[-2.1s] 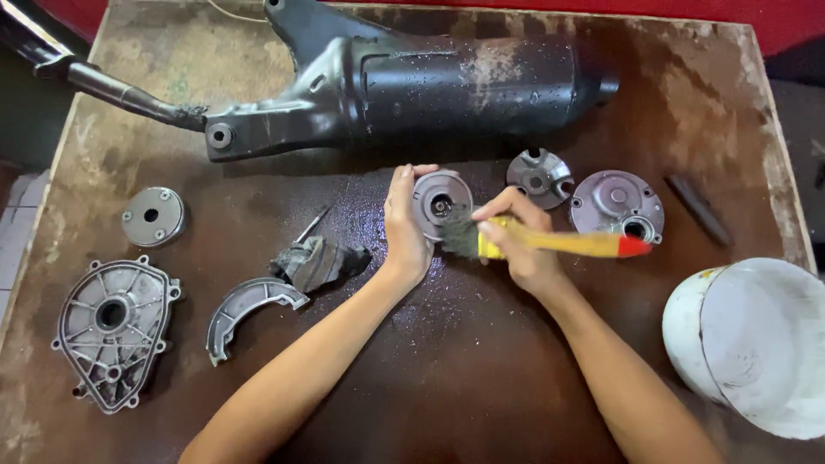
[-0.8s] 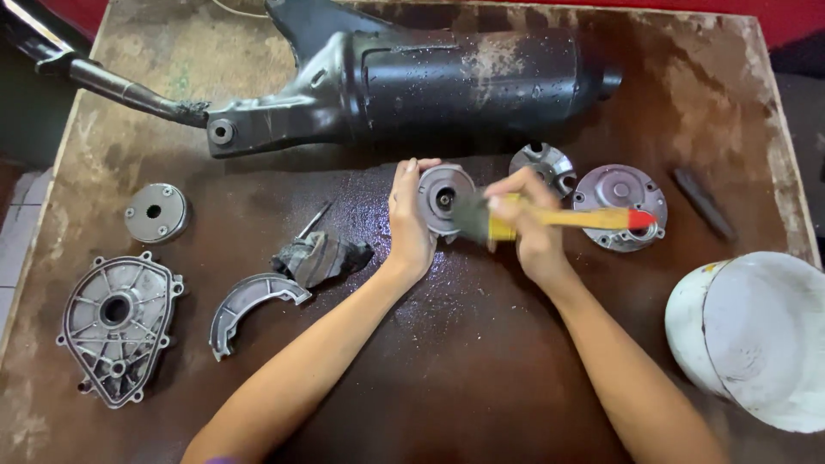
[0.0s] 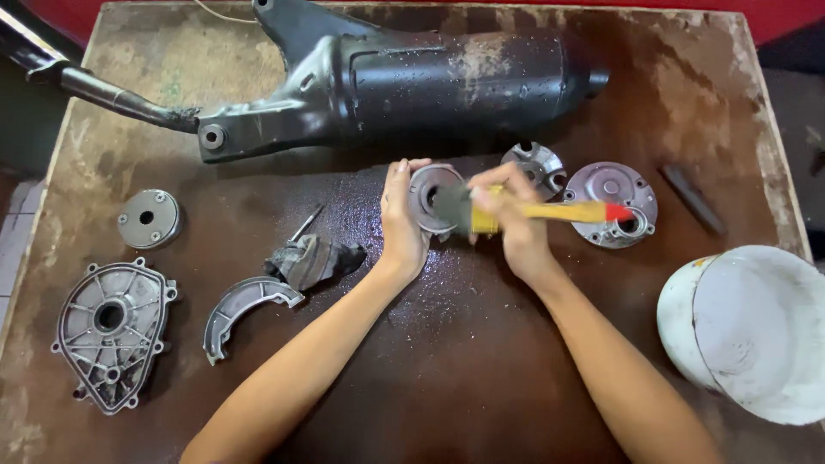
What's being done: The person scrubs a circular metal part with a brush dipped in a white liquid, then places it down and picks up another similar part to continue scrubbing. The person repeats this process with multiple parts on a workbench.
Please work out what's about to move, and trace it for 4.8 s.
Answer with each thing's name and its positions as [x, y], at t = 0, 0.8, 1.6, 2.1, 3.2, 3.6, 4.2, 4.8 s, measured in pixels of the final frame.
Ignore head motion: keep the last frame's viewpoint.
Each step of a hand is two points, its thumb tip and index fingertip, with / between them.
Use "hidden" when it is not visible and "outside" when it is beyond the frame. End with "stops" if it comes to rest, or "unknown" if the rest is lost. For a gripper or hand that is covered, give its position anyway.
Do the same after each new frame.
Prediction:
yellow paintbrush with red tip: [534, 210] [540, 211] [540, 210] [537, 209] [514, 238] [534, 212] [529, 234] [544, 204]
small round metal housing with mounting tabs: [436, 197] [434, 196] [438, 198] [433, 196] [444, 202] [453, 206] [435, 201] [433, 198]
left hand: [399, 167]/[425, 166] [395, 168]/[419, 166] [397, 169]/[421, 170] [394, 167]/[416, 165] [407, 168]/[432, 171] [422, 172]/[442, 177] [398, 168]/[423, 169] [393, 165]/[419, 167]
right hand: [471, 202]/[467, 198] [474, 200]/[473, 196] [482, 192]/[486, 186] [475, 196]/[476, 192] [464, 206]/[466, 195] [476, 193]/[477, 184] [476, 208]/[479, 202] [483, 195]/[483, 191]

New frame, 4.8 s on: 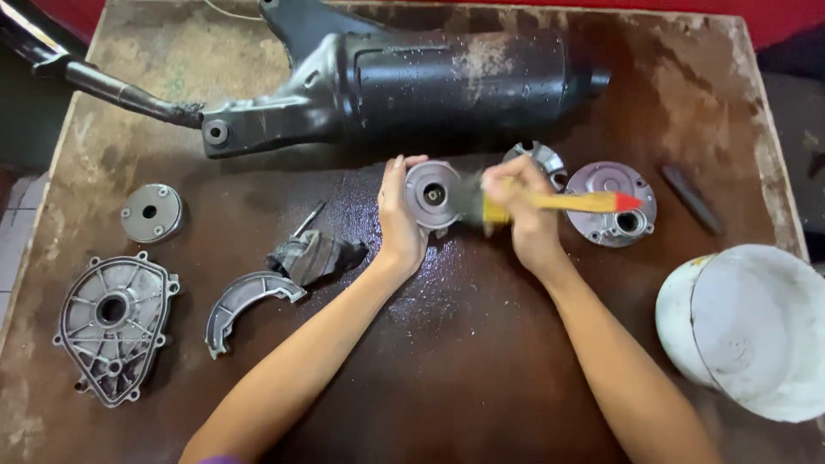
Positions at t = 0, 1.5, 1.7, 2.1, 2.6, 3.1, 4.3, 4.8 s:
yellow paintbrush with red tip: [544, 201] [529, 217] [530, 220] [549, 207] [541, 206] [541, 203] [519, 218] [519, 224]
left hand: [395, 162]/[421, 163] [394, 165]/[419, 163] [394, 165]/[420, 165] [397, 165]/[421, 165] [396, 164]/[422, 163] [399, 163]/[426, 166] [410, 164]/[439, 170] [409, 163]/[438, 169]

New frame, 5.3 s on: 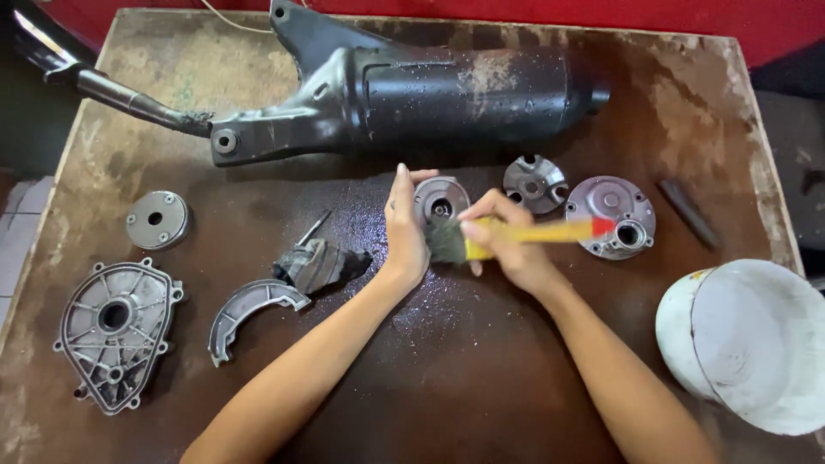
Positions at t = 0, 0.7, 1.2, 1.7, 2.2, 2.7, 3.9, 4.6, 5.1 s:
yellow paintbrush with red tip: [520, 233] [531, 234] [531, 242] [541, 226] [544, 219] [549, 217] [540, 220] [545, 239] [547, 232]
small round metal housing with mounting tabs: [441, 208] [437, 204] [434, 203] [441, 202] [441, 202] [443, 197] [455, 203] [449, 198] [450, 187]
left hand: [400, 171]/[433, 173] [400, 171]/[425, 170] [399, 172]/[421, 171] [401, 172]/[422, 170] [405, 173]/[423, 167] [405, 173]/[427, 165] [432, 177]/[450, 161] [440, 181]/[436, 159] [424, 174]/[425, 166]
right hand: [479, 213]/[480, 208] [486, 211]/[485, 205] [481, 216]/[482, 206] [493, 199]/[494, 194] [496, 197]/[499, 190] [492, 201]/[491, 196] [490, 196]/[487, 196] [487, 210]/[489, 210] [494, 208]/[494, 206]

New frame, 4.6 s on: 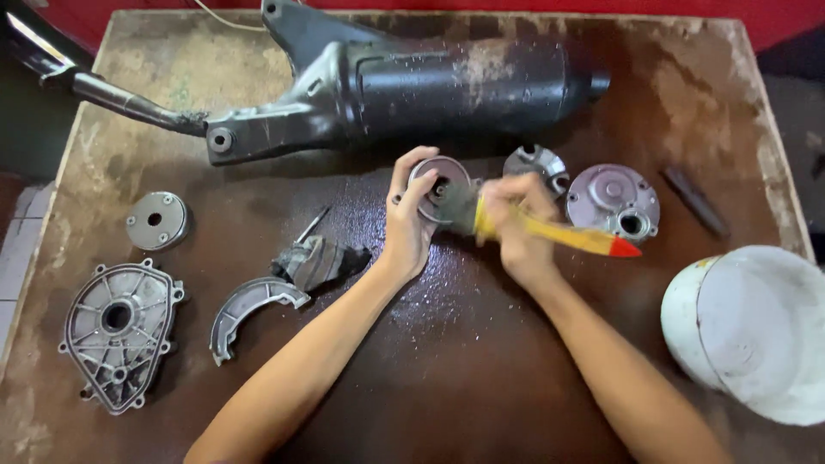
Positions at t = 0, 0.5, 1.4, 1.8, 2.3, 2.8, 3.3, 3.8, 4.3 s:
yellow paintbrush with red tip: [538, 228] [541, 221] [525, 232] [542, 221] outside outside [557, 186] [531, 213] [525, 228]
left hand: [429, 172]/[426, 150] [413, 166]/[414, 158] [432, 167]/[419, 161] [442, 169]/[447, 133] [410, 149]/[449, 136] [421, 156]/[451, 148] [403, 150]/[447, 147] [405, 144]/[445, 136] [413, 150]/[449, 143]
right hand: [478, 200]/[480, 200] [485, 199]/[486, 196] [485, 198]/[484, 196] [479, 188]/[481, 184] [775, 282]/[798, 276] [781, 291]/[798, 288] [485, 166]/[489, 164] [470, 183]/[473, 180] [472, 193]/[477, 188]

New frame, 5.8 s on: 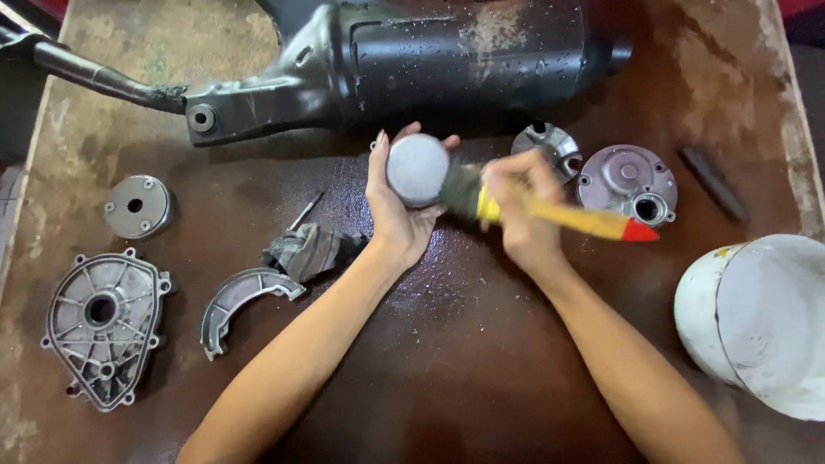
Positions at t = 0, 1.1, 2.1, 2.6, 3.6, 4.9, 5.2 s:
yellow paintbrush with red tip: [545, 211] [535, 200] [541, 195] [539, 208] [515, 224] [524, 229] [529, 222]
small round metal housing with mounting tabs: [418, 169] [437, 172] [442, 177] stops
left hand: [380, 133]/[420, 126] [397, 136]/[445, 119] [403, 142]/[446, 117] [381, 136]/[434, 122] [379, 142]/[437, 131] [389, 136]/[447, 135] [387, 138]/[443, 134]
right hand: [490, 174]/[491, 172] [478, 170]/[485, 162] [488, 167]/[484, 169] [475, 183]/[481, 181] [471, 195]/[474, 189] [473, 192]/[483, 180] [473, 189]/[483, 178]

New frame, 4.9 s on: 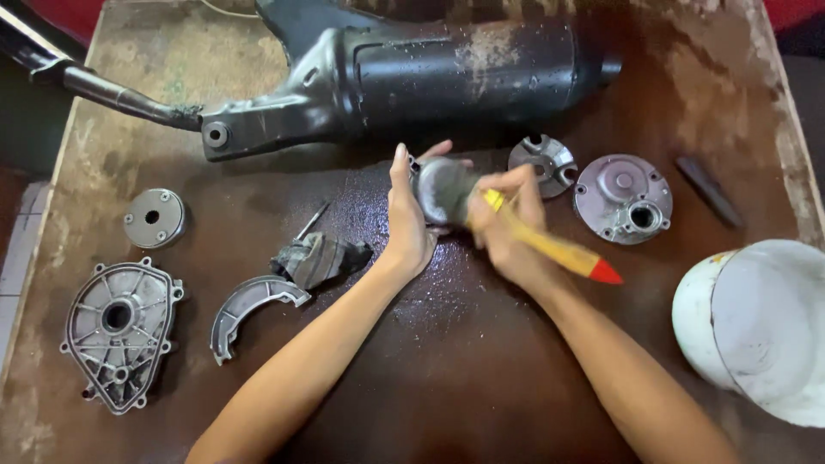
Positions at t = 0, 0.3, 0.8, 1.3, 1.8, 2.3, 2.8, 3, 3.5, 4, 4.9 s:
yellow paintbrush with red tip: [526, 235] [530, 228] [539, 209] [540, 206] [536, 207] [537, 208] [531, 210] [518, 226] [524, 222] [532, 216] [522, 219]
small round metal housing with mounting tabs: [445, 191] [441, 190] [438, 187] [431, 182] [426, 179] [424, 179] [433, 182] [432, 189] [435, 190] [438, 189] [438, 196]
left hand: [394, 148]/[450, 146] [392, 150]/[446, 145] [387, 150]/[444, 145] [377, 149]/[430, 147] [374, 149]/[426, 144] [371, 150]/[423, 146] [379, 152]/[429, 150] [381, 153]/[430, 150] [386, 153]/[430, 149] [390, 154]/[438, 149] [394, 155]/[446, 146]
right hand: [475, 199]/[485, 188] [475, 197]/[485, 186] [481, 186]/[492, 176] [476, 190]/[482, 187] [473, 191]/[477, 188] [472, 187]/[472, 187] [474, 182]/[474, 181] [472, 194]/[474, 191] [473, 191]/[477, 184] [480, 184]/[485, 173] [476, 190]/[481, 181]

